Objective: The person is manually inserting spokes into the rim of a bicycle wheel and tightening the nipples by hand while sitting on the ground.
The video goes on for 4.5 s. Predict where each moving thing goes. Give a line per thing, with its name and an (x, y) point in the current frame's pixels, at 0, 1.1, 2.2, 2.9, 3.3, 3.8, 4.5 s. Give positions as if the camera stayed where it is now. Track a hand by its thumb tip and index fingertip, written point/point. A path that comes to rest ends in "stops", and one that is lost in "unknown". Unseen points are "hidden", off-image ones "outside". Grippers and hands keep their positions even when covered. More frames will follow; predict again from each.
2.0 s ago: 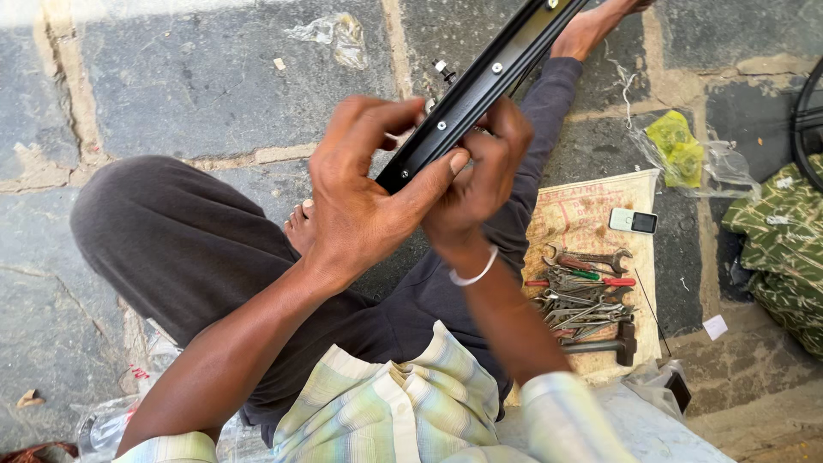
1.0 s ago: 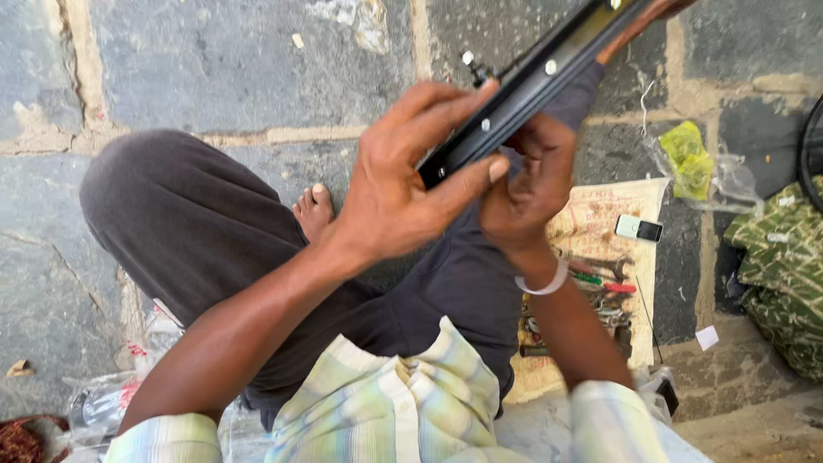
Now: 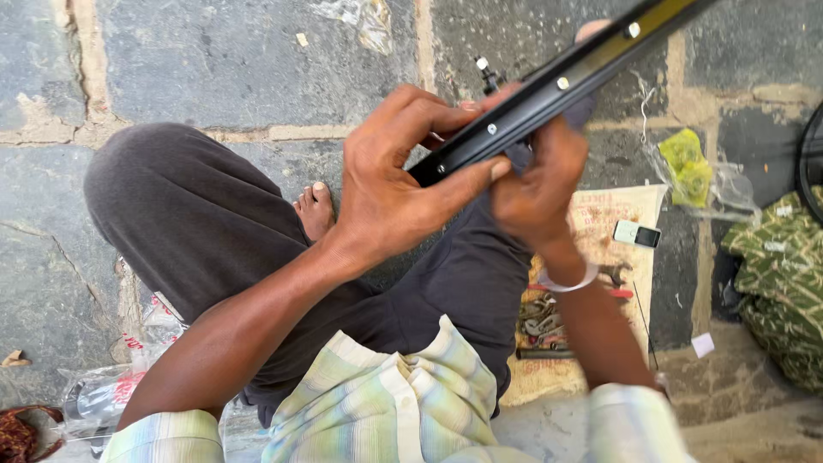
black spoked bicycle wheel: (550, 90) (548, 73) (553, 105) (537, 80) (527, 69) (551, 95) (562, 78)
left hand: (507, 158)/(482, 101) (494, 156)/(480, 73) (499, 180)/(482, 119) (490, 159)/(474, 85) (486, 157)/(460, 96) (496, 178)/(477, 110) (482, 165)/(512, 102)
right hand: (488, 120)/(487, 87) (477, 116)/(506, 79) (492, 160)/(471, 112) (490, 144)/(506, 87) (471, 136)/(482, 65) (490, 133)/(507, 106) (507, 140)/(530, 107)

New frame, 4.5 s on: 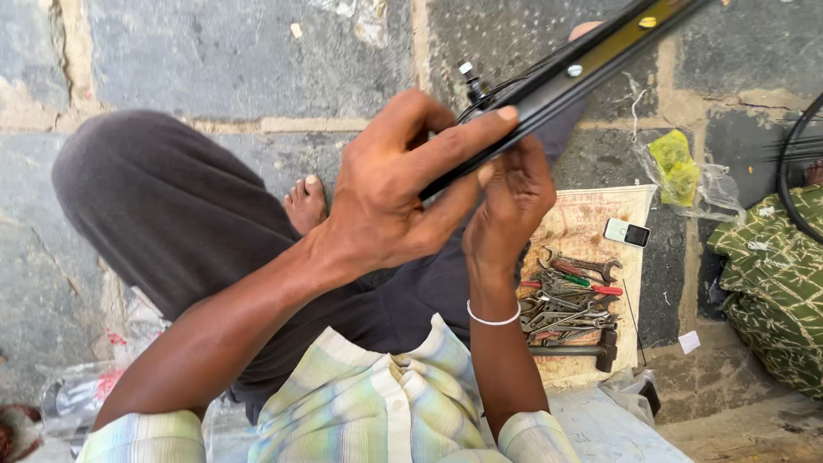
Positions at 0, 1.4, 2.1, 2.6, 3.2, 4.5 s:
black spoked bicycle wheel: (553, 87) (507, 98) (497, 106) (499, 90) (515, 84) (509, 88)
small round metal spoke key: hidden (436, 147) (422, 171) (405, 160) (429, 162) hidden
left hand: (474, 172)/(504, 111) (399, 197)/(388, 163) (405, 197)/(395, 171) (406, 199)/(395, 168) (428, 192)/(420, 164) (461, 182)/(420, 144)
right hand: (499, 146)/(522, 114) (433, 168)/(448, 154) (442, 180)/(429, 155) (387, 170)/(406, 112) (428, 166)/(438, 120) (447, 191)/(450, 136)

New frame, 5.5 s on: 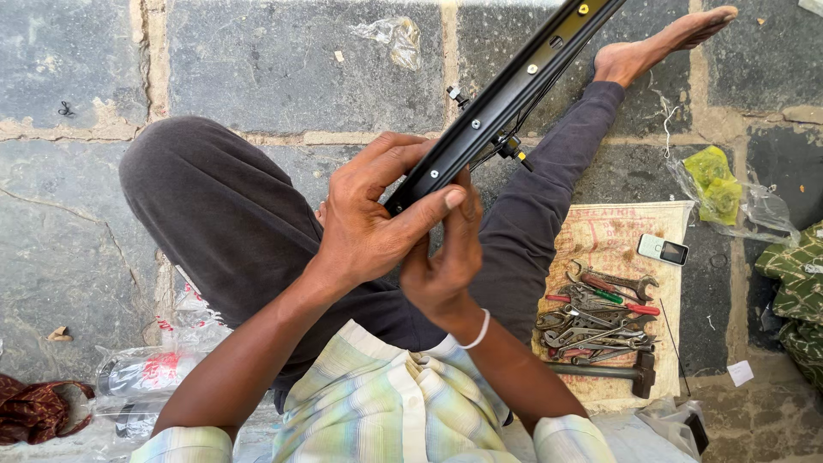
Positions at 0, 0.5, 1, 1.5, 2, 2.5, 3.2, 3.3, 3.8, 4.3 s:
black spoked bicycle wheel: (499, 105) (496, 108) (493, 108) (487, 108) (489, 101) (495, 111) (513, 117) (512, 113) (499, 114) (496, 110)
small round metal spoke key: hidden hidden hidden hidden hidden hidden (445, 128) (444, 130) (438, 144) hidden
left hand: (463, 197)/(451, 148) (456, 205)/(443, 159) (457, 192)/(443, 153) (457, 182)/(442, 140) (454, 169)/(424, 136) (450, 188)/(422, 157) (449, 160)/(439, 123) (443, 158)/(430, 123) (433, 162)/(420, 120) (437, 161)/(408, 107)
right hand: (427, 196)/(464, 160) (433, 203)/(468, 168) (426, 187)/(455, 154) (429, 177)/(454, 157) (417, 159)/(452, 150) (435, 166)/(438, 126) (445, 149)/(449, 107) (446, 157)/(435, 120) (415, 145)/(426, 110) (427, 166)/(421, 122)

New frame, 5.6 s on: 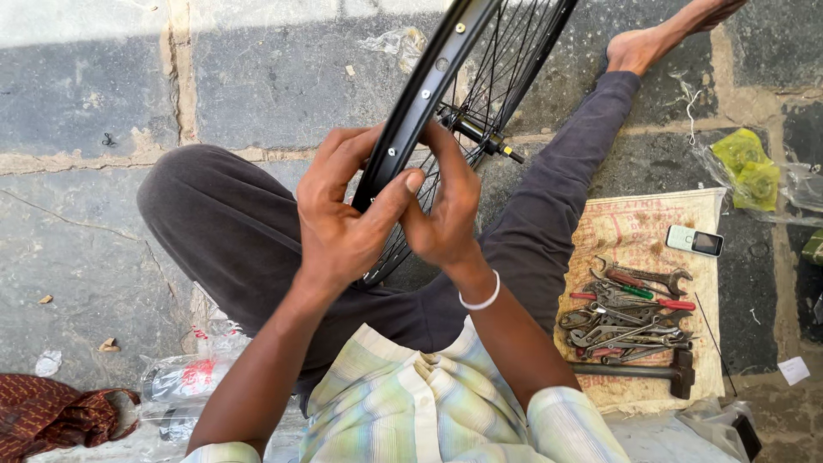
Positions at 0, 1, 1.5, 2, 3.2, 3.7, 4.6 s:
black spoked bicycle wheel: (457, 109) (479, 105) (492, 110) (477, 102) (474, 107) (469, 109) (499, 118)
left hand: (419, 174)/(395, 123) (450, 193)/(442, 140) (459, 176)/(426, 128) (446, 174)/(412, 130) (441, 191)/(411, 113) (437, 187)/(401, 157) (442, 224)/(409, 182)
right hand: (395, 161)/(421, 117) (420, 165)/(459, 147) (435, 165)/(469, 142) (428, 160)/(458, 146) (432, 173)/(447, 142) (426, 182)/(416, 136) (455, 216)/(441, 168)

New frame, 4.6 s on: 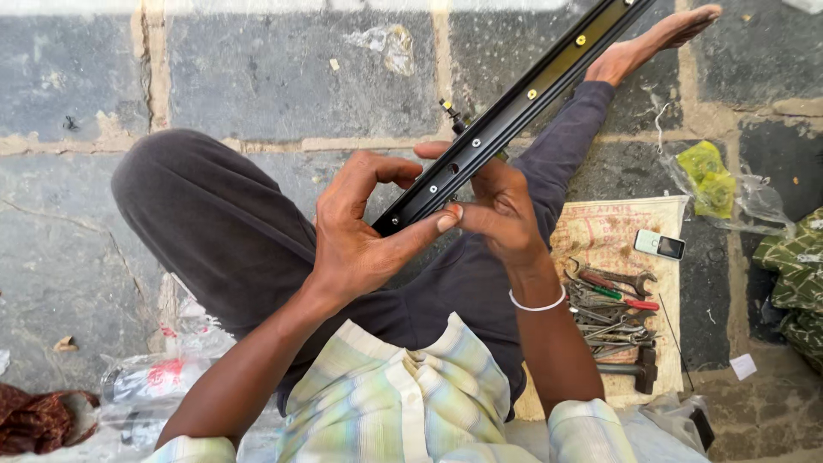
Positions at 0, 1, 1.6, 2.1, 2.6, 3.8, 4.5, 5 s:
black spoked bicycle wheel: (504, 118) (505, 104) (501, 108) (484, 106) (475, 121) (456, 118) (465, 118) (457, 113)
left hand: (442, 220)/(411, 177) (454, 203)/(435, 169) (451, 212)/(431, 173) (455, 174)/(435, 119) (435, 210)/(401, 169) (417, 196)/(386, 136) (422, 209)/(395, 159) (428, 212)/(393, 180)
right hand: (455, 213)/(441, 165) (458, 178)/(463, 142) (445, 193)/(445, 144) (441, 192)/(446, 172) (435, 215)/(416, 162) (398, 162)/(415, 146) (428, 196)/(437, 158) (431, 208)/(408, 167)

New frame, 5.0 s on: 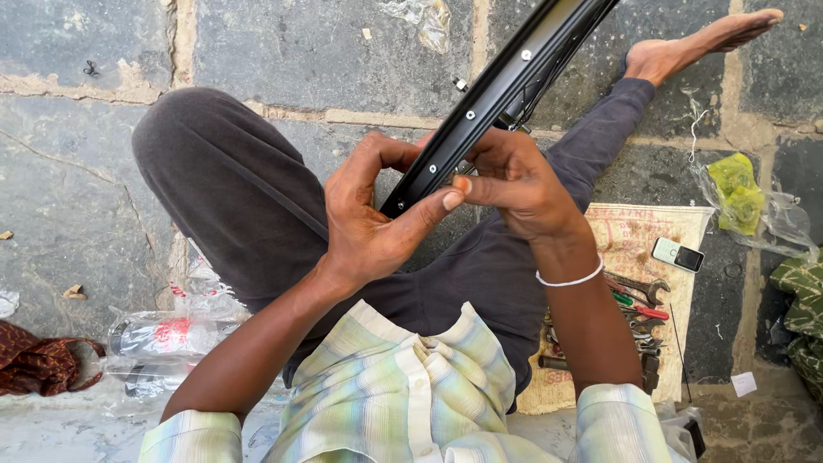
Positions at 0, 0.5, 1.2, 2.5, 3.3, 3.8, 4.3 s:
black spoked bicycle wheel: (495, 100) (520, 96) (514, 98) (511, 101) (507, 114) (506, 124) (531, 133)
left hand: (455, 200)/(421, 164) (478, 175)/(441, 87) (469, 175)/(441, 139) (472, 184)/(448, 148) (457, 194)/(428, 137) (449, 182)/(430, 132) (461, 191)/(444, 144)
right hand: (455, 197)/(435, 153) (454, 175)/(475, 151) (455, 171)/(455, 116) (460, 158)/(467, 118) (458, 189)/(464, 147) (433, 178)/(444, 137) (454, 159)/(471, 139)

